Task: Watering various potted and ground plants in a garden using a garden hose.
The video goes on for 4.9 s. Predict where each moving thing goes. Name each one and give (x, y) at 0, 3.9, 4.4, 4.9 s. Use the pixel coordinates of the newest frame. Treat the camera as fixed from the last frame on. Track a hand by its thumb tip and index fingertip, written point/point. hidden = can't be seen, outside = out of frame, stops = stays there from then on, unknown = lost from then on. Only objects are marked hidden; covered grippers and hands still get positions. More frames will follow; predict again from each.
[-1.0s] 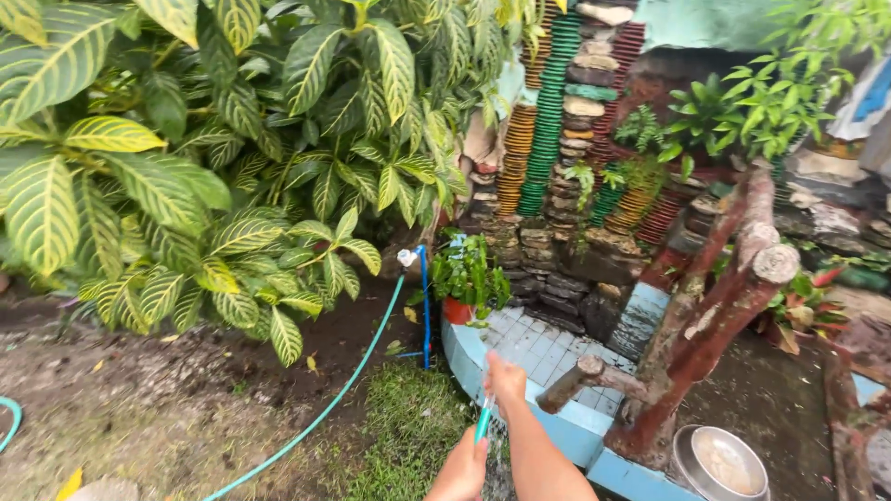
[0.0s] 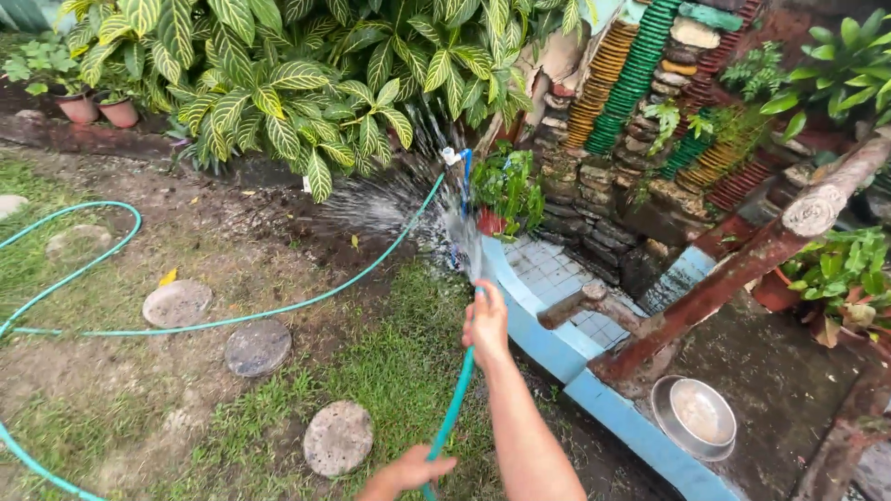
turquoise garden hose: (457, 399) (391, 390) (373, 403) (364, 418)
right hand: (480, 293)/(473, 281) (419, 237)/(410, 235) (402, 241)/(393, 238) (380, 261)/(373, 261)

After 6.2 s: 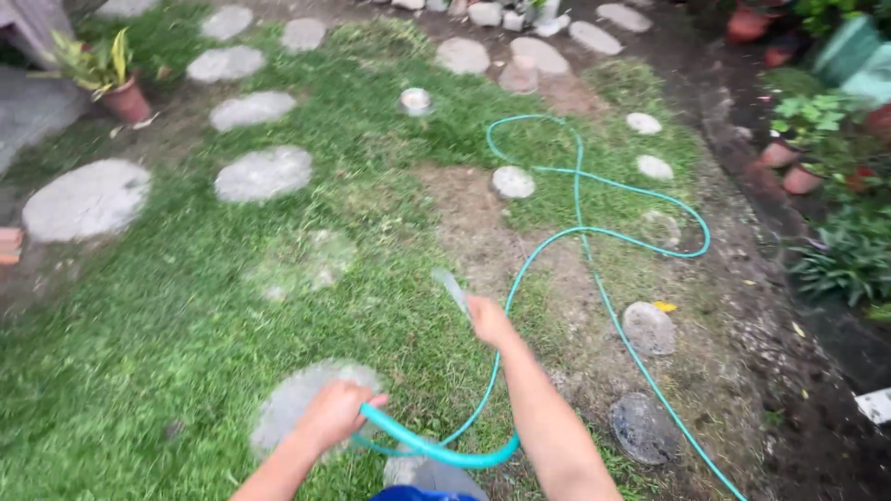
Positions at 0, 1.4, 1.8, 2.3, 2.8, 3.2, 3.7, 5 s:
turquoise garden hose: (466, 461) (376, 80) (351, 36) outside outside outside outside outside
left hand: (386, 401)/(362, 418) (332, 76)/(337, 84) (247, 47)/(253, 61) (257, 9)/(263, 19) outside outside outside outside
right hand: (465, 304)/(458, 309) (372, 14)/(374, 15) outside outside outside outside outside outside

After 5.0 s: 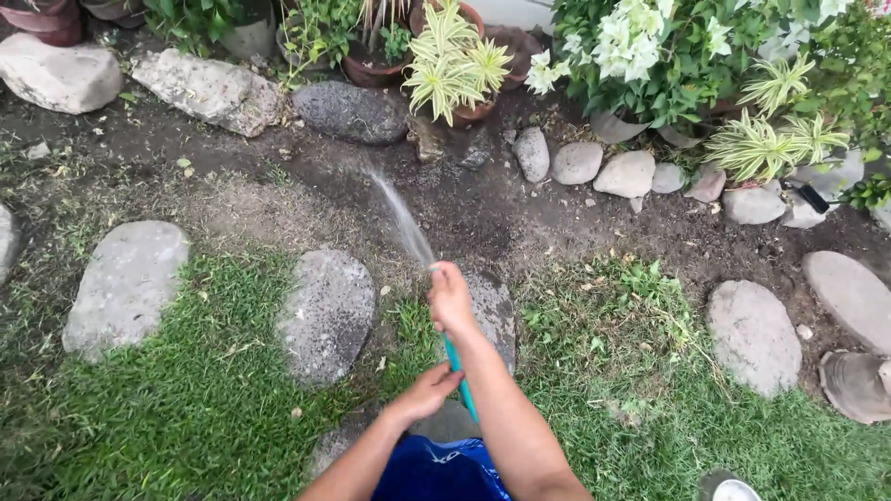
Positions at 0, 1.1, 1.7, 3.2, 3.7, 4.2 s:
turquoise garden hose: (454, 362) (599, 164) (574, 61) (545, 44) (499, 70) (322, 27)
left hand: (463, 374)/(473, 371) (603, 183)/(600, 206) (576, 83)/(570, 106) (550, 61)/(553, 87) (503, 92)/(506, 120) (321, 50)/(316, 78)
right hand: (436, 269)/(426, 272) (579, 98)/(568, 105) outside outside outside/(454, 4) outside

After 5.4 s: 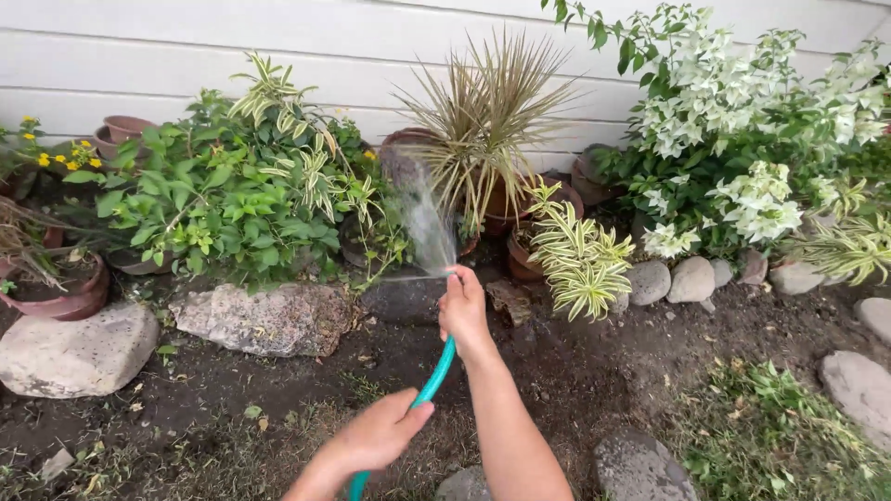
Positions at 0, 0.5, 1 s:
turquoise garden hose: (439, 373) (436, 478) outside
left hand: (435, 409)/(416, 431) outside outside
right hand: (455, 280)/(443, 277) (432, 354)/(421, 354) (412, 373)/(403, 373)

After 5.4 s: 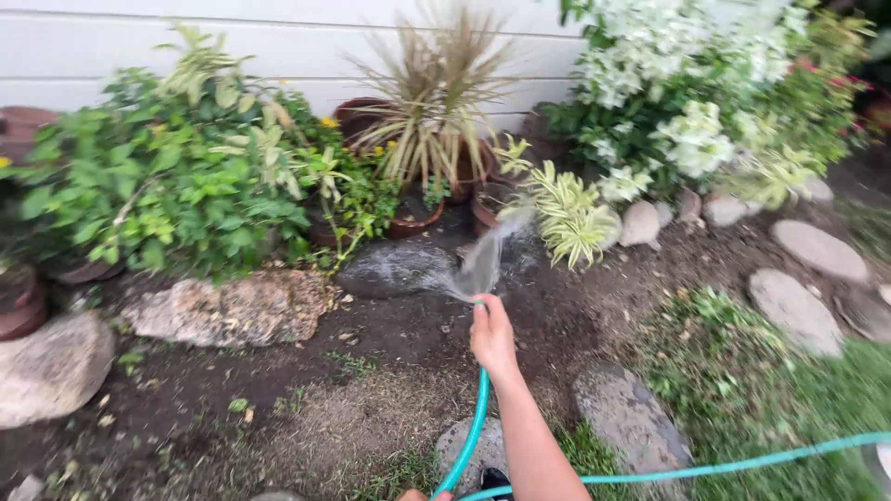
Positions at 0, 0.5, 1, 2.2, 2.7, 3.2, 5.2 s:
turquoise garden hose: (476, 429) (413, 411) (420, 423) (366, 390) (365, 398) (400, 431) (379, 306)
right hand: (484, 308)/(474, 301) (350, 298)/(341, 292) (320, 328)/(316, 331) (190, 304)/(189, 309) (194, 318)/(184, 318) (247, 348)/(252, 353) (291, 214)/(293, 215)

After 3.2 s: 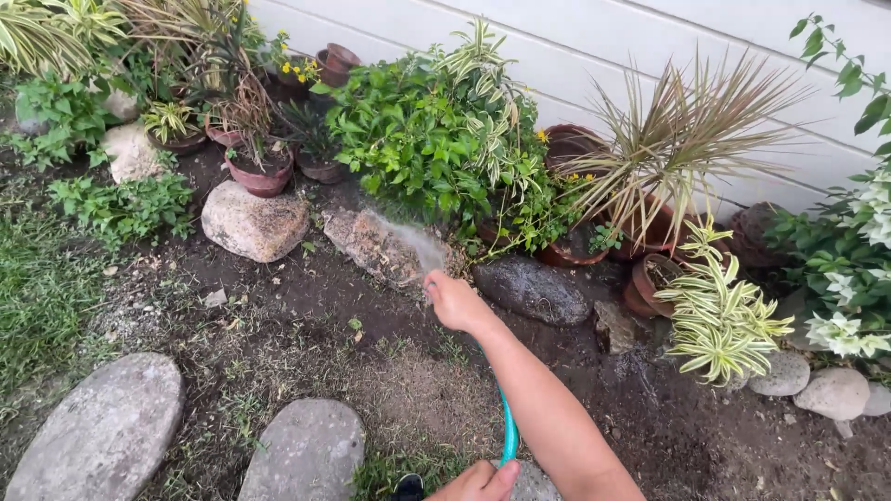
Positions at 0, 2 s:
turquoise garden hose: (510, 429) (535, 314)
right hand: (428, 287)/(426, 293) (508, 201)/(506, 203)

